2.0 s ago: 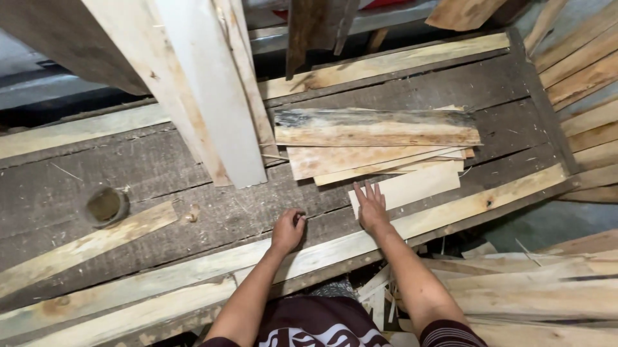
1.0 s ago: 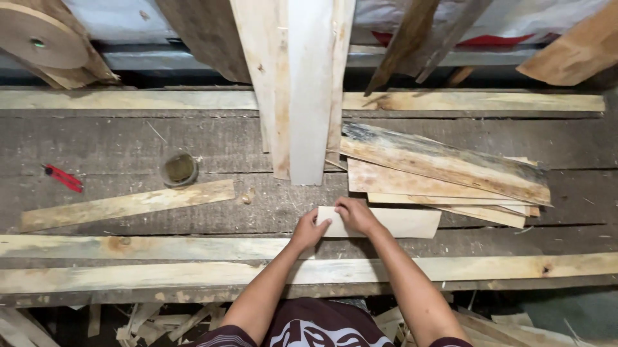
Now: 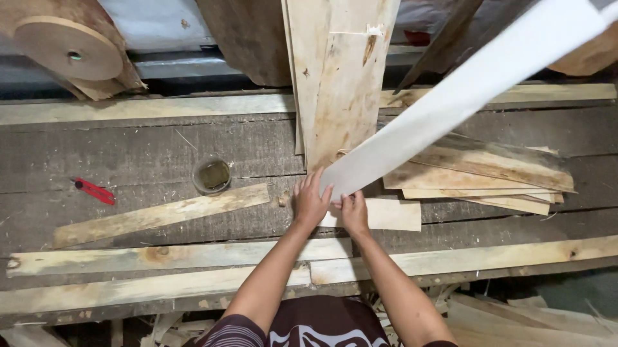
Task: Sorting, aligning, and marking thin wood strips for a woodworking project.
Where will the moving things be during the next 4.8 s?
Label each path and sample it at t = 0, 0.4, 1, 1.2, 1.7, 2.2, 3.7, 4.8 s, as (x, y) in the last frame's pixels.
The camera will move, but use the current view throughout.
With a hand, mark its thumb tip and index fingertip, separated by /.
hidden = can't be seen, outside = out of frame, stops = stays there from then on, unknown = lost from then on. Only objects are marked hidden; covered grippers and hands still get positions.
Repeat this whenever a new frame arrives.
long white veneer strip: (454, 104) (391, 201) (426, 207) stops
short veneer sheet with a dark knot at its end: (346, 101) (346, 101) (343, 113) (343, 113) (335, 112) (302, 181) (256, 228) (256, 228)
wide pale veneer sheet: hidden hidden hidden hidden (418, 50) (418, 50) (342, 69) (339, 208)
bunch of short pale veneer strips: hidden hidden hidden hidden hidden hidden (370, 31) (339, 88)
left hand: (331, 185)/(320, 168) (323, 194)/(316, 193) (316, 184)/(305, 169) (316, 179)/(303, 165) (325, 175)/(315, 179) (348, 204)/(338, 211) (305, 148)/(306, 163) (314, 168)/(308, 158)
right hand: (344, 194)/(344, 188) (315, 239)/(314, 246) (343, 178)/(345, 170) (339, 171)/(345, 164) (352, 163)/(351, 159) (352, 186)/(353, 185) (377, 124)/(375, 126) (341, 149)/(353, 133)

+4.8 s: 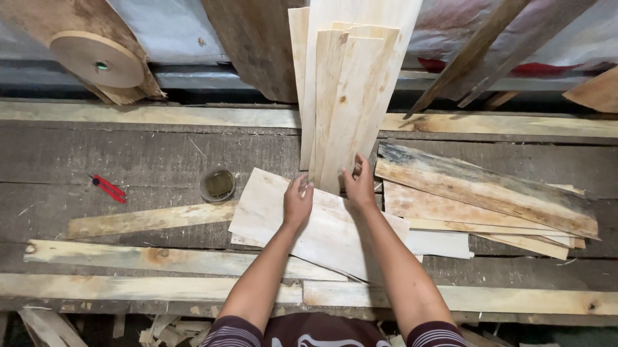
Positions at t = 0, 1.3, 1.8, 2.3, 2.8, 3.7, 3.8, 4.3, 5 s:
long white veneer strip: (430, 243) (430, 243) (430, 243) (430, 243) (430, 243) (438, 245) (447, 249) (382, 266) (279, 293)
wide pale veneer sheet: (321, 226) (321, 226) (316, 254) (318, 260) (320, 261) (322, 262) (326, 262) (318, 259) (171, 252)
bunch of short pale veneer strips: (346, 108) (290, 181) (287, 211) (288, 216) (290, 218) (301, 220) (306, 219) (305, 204) (187, 195)
left hand: (312, 184)/(308, 173) (322, 210)/(323, 225) (309, 244)/(302, 260) (303, 247)/(300, 265) (307, 251)/(307, 265) (312, 260)/(308, 275) (318, 263)/(316, 280) (322, 250)/(324, 245) (180, 240)/(206, 230)
right hand: (343, 167)/(356, 153) (327, 180)/(325, 166) (316, 215)/(324, 186) (317, 222)/(329, 199) (317, 213)/(329, 195) (335, 225)/(340, 205) (338, 224)/(343, 206) (340, 220)/(348, 207) (217, 211)/(235, 201)

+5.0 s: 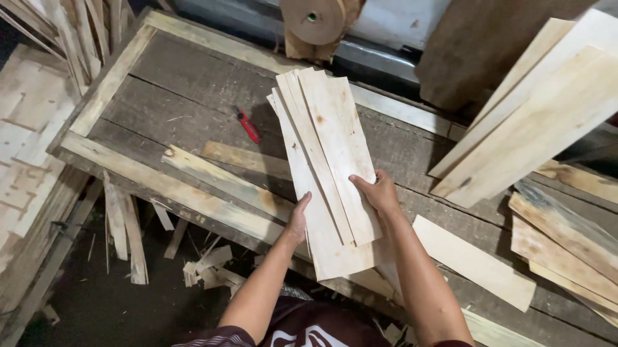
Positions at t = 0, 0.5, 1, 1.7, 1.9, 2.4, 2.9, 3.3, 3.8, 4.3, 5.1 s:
long white veneer strip: (389, 273) (323, 234) (315, 224) (316, 219) (317, 212) (316, 208) stops
wide pale veneer sheet: (312, 198) (262, 151) (263, 142) (261, 148) stops
bunch of short pale veneer strips: (331, 154) (283, 117) (284, 116) stops
long grey-streaked strip with a brown knot: (275, 204) (275, 204) (275, 204) (275, 204) (275, 204) (286, 209) (338, 228) (354, 230) (381, 238) (426, 262) (485, 289)
long yellowish speckled strip: (270, 166) (270, 166) (270, 166) (270, 166) (270, 166) (270, 166) (270, 166) (270, 166) (270, 166) (270, 166) (302, 173)
thin wood sliver: (496, 218) (496, 218) (496, 218) (407, 173) stops
left hand: (309, 191)/(323, 191) (247, 170)/(271, 173) (253, 168)/(248, 164) (335, 220)/(338, 210) (335, 226)/(334, 219) (333, 225)/(330, 220) (351, 237)/(352, 210) (352, 233)/(362, 214) (370, 240)/(378, 216) (367, 236)/(376, 217) (355, 227)/(362, 208)
right hand: (351, 178)/(364, 176) (296, 140)/(311, 145) (300, 144)/(315, 139) (407, 182)/(421, 163) (369, 205)/(373, 190) (337, 239)/(345, 217) (392, 259)/(403, 234) (409, 263)/(421, 240) (415, 256)/(422, 232) (399, 250)/(410, 226) (374, 196)/(375, 184)

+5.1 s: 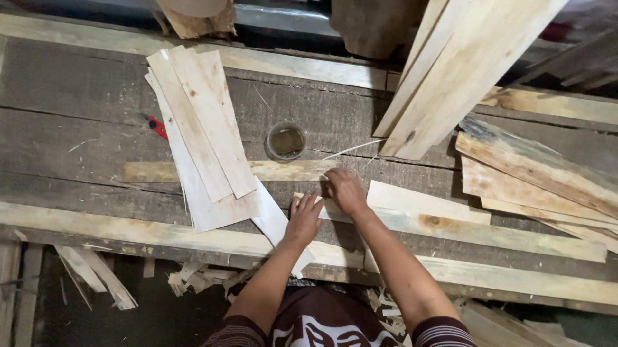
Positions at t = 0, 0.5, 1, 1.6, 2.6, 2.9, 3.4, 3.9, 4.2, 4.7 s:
long grey-streaked strip with a brown knot: (454, 229) (452, 226) (453, 229) (475, 237) (496, 250) (502, 256) (521, 261) (576, 276) outside outside
long yellowish speckled strip: (253, 171) (256, 170) (277, 183) (350, 202) (409, 228) (412, 233) (419, 235) (456, 245) (492, 252) (514, 250)
left hand: (320, 220)/(322, 200) (314, 220)/(315, 211) (319, 218)/(320, 200) (336, 222)/(330, 217) (390, 242)/(391, 208) (389, 244)/(396, 214) (407, 249)/(413, 221) (445, 259)/(451, 232) (481, 267)/(487, 240) (507, 262)/(508, 236)
right hand: (331, 186)/(328, 172) (311, 180)/(306, 160) (348, 206)/(350, 175) (384, 222)/(388, 197) (469, 252)/(471, 227) (480, 259)/(478, 232) (495, 264)/(496, 237) (530, 274)/(534, 249) (562, 275)/(563, 250) (591, 271)/(588, 247)

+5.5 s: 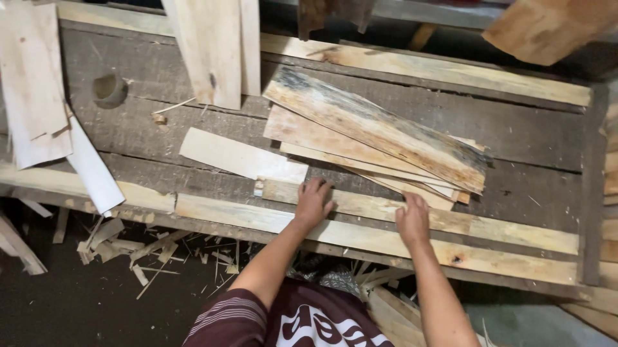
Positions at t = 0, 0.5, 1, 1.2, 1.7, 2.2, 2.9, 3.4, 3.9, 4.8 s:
short cream veneer strip: (243, 159) (245, 161) (251, 157) (252, 158) (241, 163) (243, 158) (203, 149) (161, 145) (144, 142) (141, 145)
long grey-streaked strip with a brown knot: (425, 218) (239, 183) stops
long yellowish speckled strip: (372, 206) (385, 214) stops
small crumpled brown wad: (159, 119) (159, 119) (159, 119) (159, 119) (159, 119) (159, 119) (159, 119) (159, 119) (175, 122) (166, 140)
left hand: (334, 203)/(331, 183) (254, 185)/(248, 167) (239, 186)/(239, 165) (238, 186)/(238, 166) (232, 183)/(230, 172) (235, 179)/(232, 173) (183, 156)/(187, 162) (159, 150)/(166, 154) (148, 148)/(154, 152) (143, 149)/(153, 153)
right hand: (402, 209)/(404, 191) (308, 186)/(315, 173) (320, 179)/(328, 173) (321, 177)/(327, 173) (308, 181)/(313, 179) (309, 169)/(312, 165) (275, 163)/(278, 159) (222, 142)/(230, 136) (197, 135)/(201, 128) (185, 141)/(188, 140)

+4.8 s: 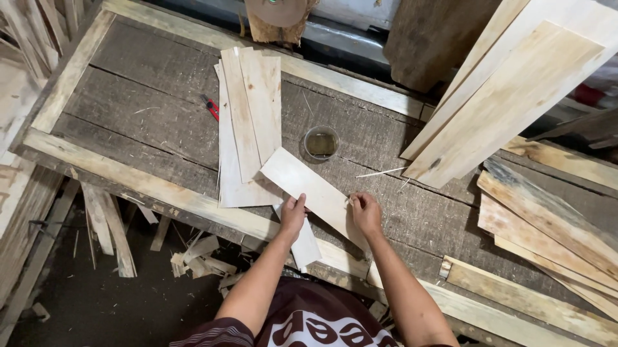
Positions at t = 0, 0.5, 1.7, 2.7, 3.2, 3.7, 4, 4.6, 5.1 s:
short cream veneer strip: (315, 196) (295, 180) (250, 164) (243, 153) (235, 141) (201, 118) (185, 103) (177, 68) (183, 50)
small crumpled brown wad: (351, 200) (343, 181) (291, 167) (296, 155) (296, 155) (296, 155) (296, 155) hidden hidden
left hand: (304, 195)/(309, 199) (283, 181)/(288, 185) (236, 165)/(241, 164) (231, 157)/(235, 158) (223, 147)/(228, 149) (192, 126)/(199, 129) (174, 114)/(177, 114) (164, 90)/(160, 71) (174, 73)/(170, 54)
right hand: (354, 197)/(352, 195) (347, 180)/(346, 179) (303, 173)/(308, 169) (244, 186)/(262, 157) (237, 171)/(250, 142) (195, 139)/(205, 111) (182, 122)/(188, 95) (186, 93)/(190, 64) (190, 73)/(194, 43)

